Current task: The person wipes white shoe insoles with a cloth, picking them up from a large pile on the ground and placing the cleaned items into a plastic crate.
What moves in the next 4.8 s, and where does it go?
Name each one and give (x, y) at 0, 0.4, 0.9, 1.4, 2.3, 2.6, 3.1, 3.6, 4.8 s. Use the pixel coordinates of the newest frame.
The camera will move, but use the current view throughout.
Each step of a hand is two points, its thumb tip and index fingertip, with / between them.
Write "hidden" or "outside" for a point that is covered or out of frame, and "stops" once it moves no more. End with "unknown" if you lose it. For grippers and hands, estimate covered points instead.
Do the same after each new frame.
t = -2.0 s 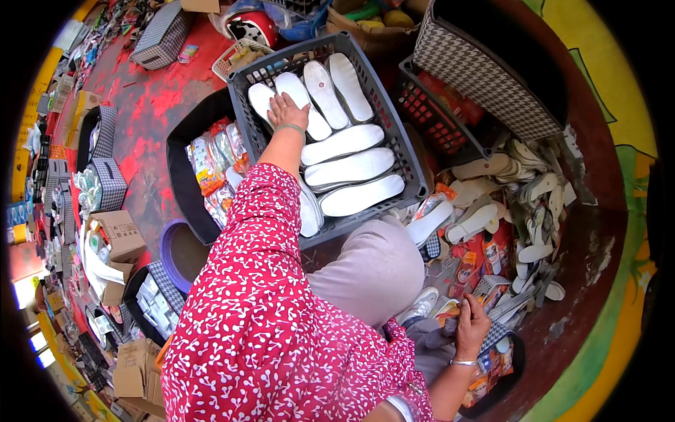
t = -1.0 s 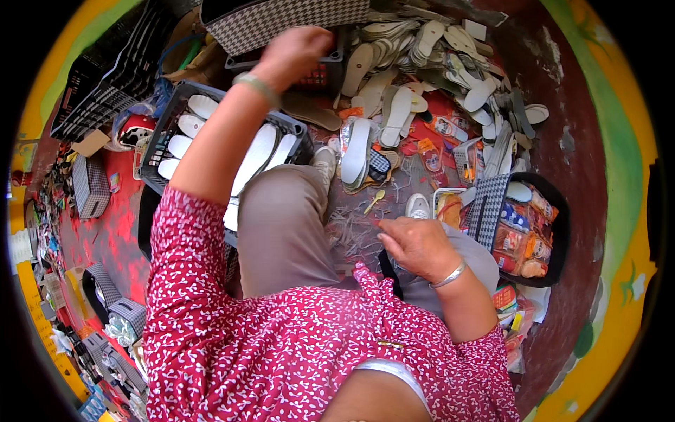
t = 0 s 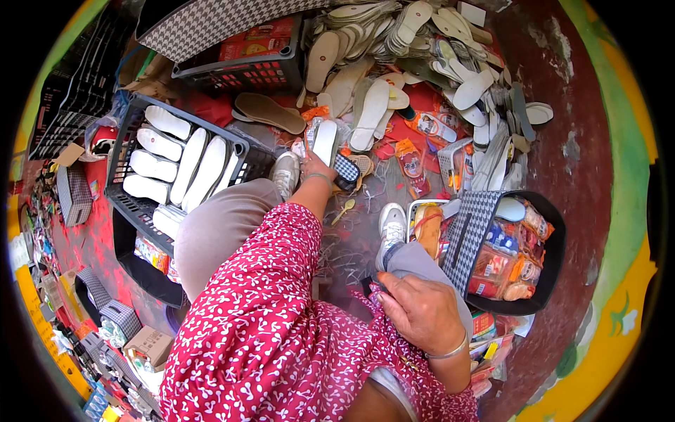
stack of white insoles: (325, 143) (298, 118) (381, 171) (354, 239) (384, 243) (378, 257) (365, 265) (374, 266) (284, 194)
gray cloth: hidden hidden (432, 273) (399, 265) (426, 246) (429, 252) (458, 285) (469, 286) (397, 283)
left hand: (332, 171)/(307, 152) (305, 141)/(303, 135) (374, 174)/(411, 152) (365, 229)/(384, 206) (381, 237)/(394, 202) (375, 265)/(395, 222) (337, 261)/(355, 230) (346, 233)/(387, 193) (131, 105)/(204, 36)
right hand: (384, 299)/(386, 277) (380, 289)/(381, 270) (451, 229)/(440, 213) (422, 184)/(432, 157) (457, 181)/(466, 169) (463, 191)/(465, 173) (453, 256)/(471, 172) (473, 242)/(464, 223) (396, 229)/(388, 200)

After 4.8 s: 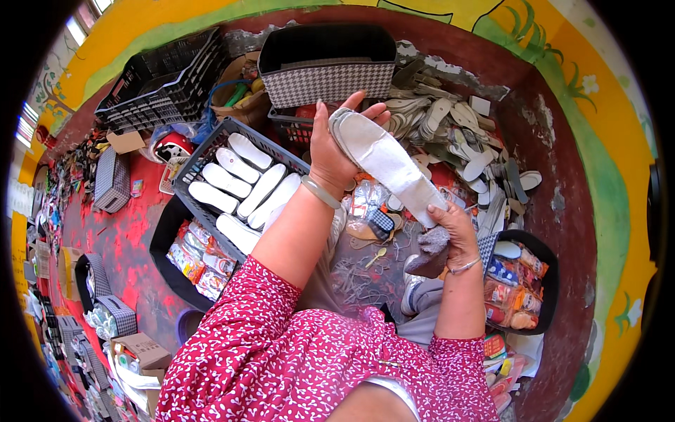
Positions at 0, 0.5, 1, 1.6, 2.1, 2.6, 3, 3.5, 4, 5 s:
stack of white insoles: (388, 166) (393, 171) (399, 168) (389, 165) (384, 159) (397, 178) (415, 215) (417, 215) (419, 222) (439, 210)
gray cloth: (430, 251) (433, 255) (428, 254) (425, 251) (419, 251) (433, 246) (442, 232) (443, 238) (444, 242) (458, 238)
left hand: (321, 104)/(365, 94) (340, 110)/(373, 98) (377, 121)/(382, 105) (363, 126)/(371, 113) (352, 119)/(384, 110) (388, 130)/(420, 141) (436, 202)/(444, 200) (436, 215)/(447, 204) (434, 227)/(439, 217) (434, 218)/(452, 200)
right hand: (431, 206)/(424, 199) (432, 211)/(425, 201) (427, 206)/(418, 202) (428, 207)/(418, 203) (421, 210)/(406, 206) (427, 206)/(425, 195) (448, 197)/(456, 188) (449, 202)/(457, 190) (454, 203)/(456, 195) (458, 219)/(463, 209)

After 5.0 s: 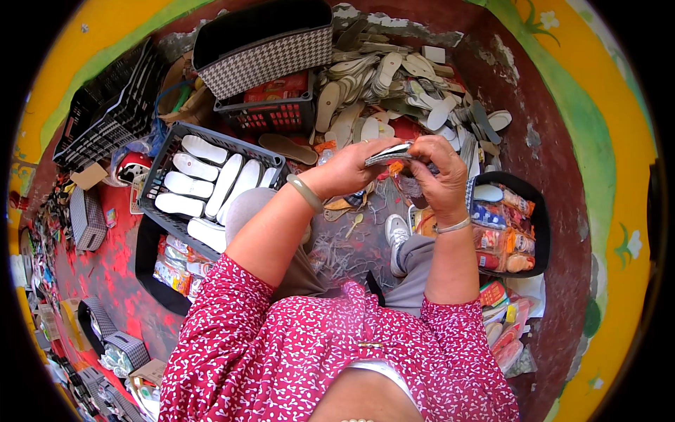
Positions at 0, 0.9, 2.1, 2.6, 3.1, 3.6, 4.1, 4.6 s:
stack of white insoles: (386, 157) (368, 195) (392, 183) (386, 182) (372, 141) (346, 128) (345, 128) (341, 128)
gray cloth: (415, 184) (413, 200) (441, 191) (435, 194) (391, 209) (380, 217) (377, 215) hidden
left hand: (385, 167)/(401, 143) (388, 196)/(396, 185) (397, 190)/(404, 164) (397, 169)/(399, 165) (371, 126)/(378, 124) (340, 112)/(347, 108) (335, 111)/(345, 107) (322, 111)/(349, 119)
right hand: (411, 162)/(412, 150) (407, 164)/(411, 156) (438, 151)/(435, 147) (434, 145)/(429, 140) (373, 158)/(370, 168) (358, 173)/(361, 177) (358, 171)/(365, 176) (350, 186)/(363, 184)

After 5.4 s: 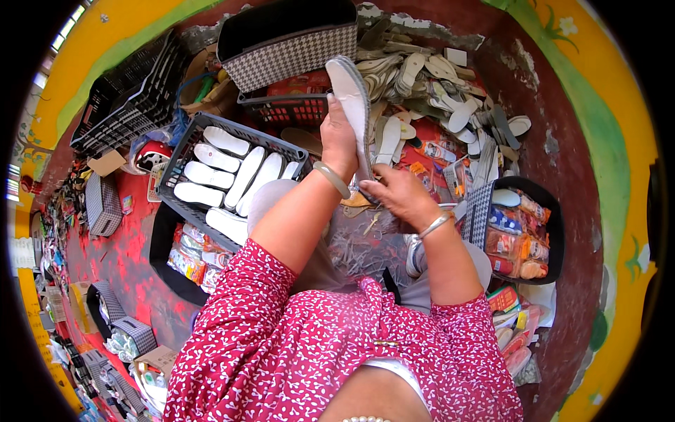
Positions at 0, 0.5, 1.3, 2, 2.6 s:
stack of white insoles: (354, 118) (414, 154) (331, 124) (385, 115) (242, 118)
gray cloth: hidden (435, 185) (418, 204) (405, 205) (421, 216)
left hand: (331, 96)/(360, 106) (405, 137)/(394, 147) (330, 100)/(333, 111) (372, 102)/(381, 105) (231, 123)/(238, 117)
right hand: (370, 178)/(381, 163) (450, 136)/(440, 140) (413, 154)/(403, 158) (402, 155)/(392, 147) (423, 171)/(408, 169)

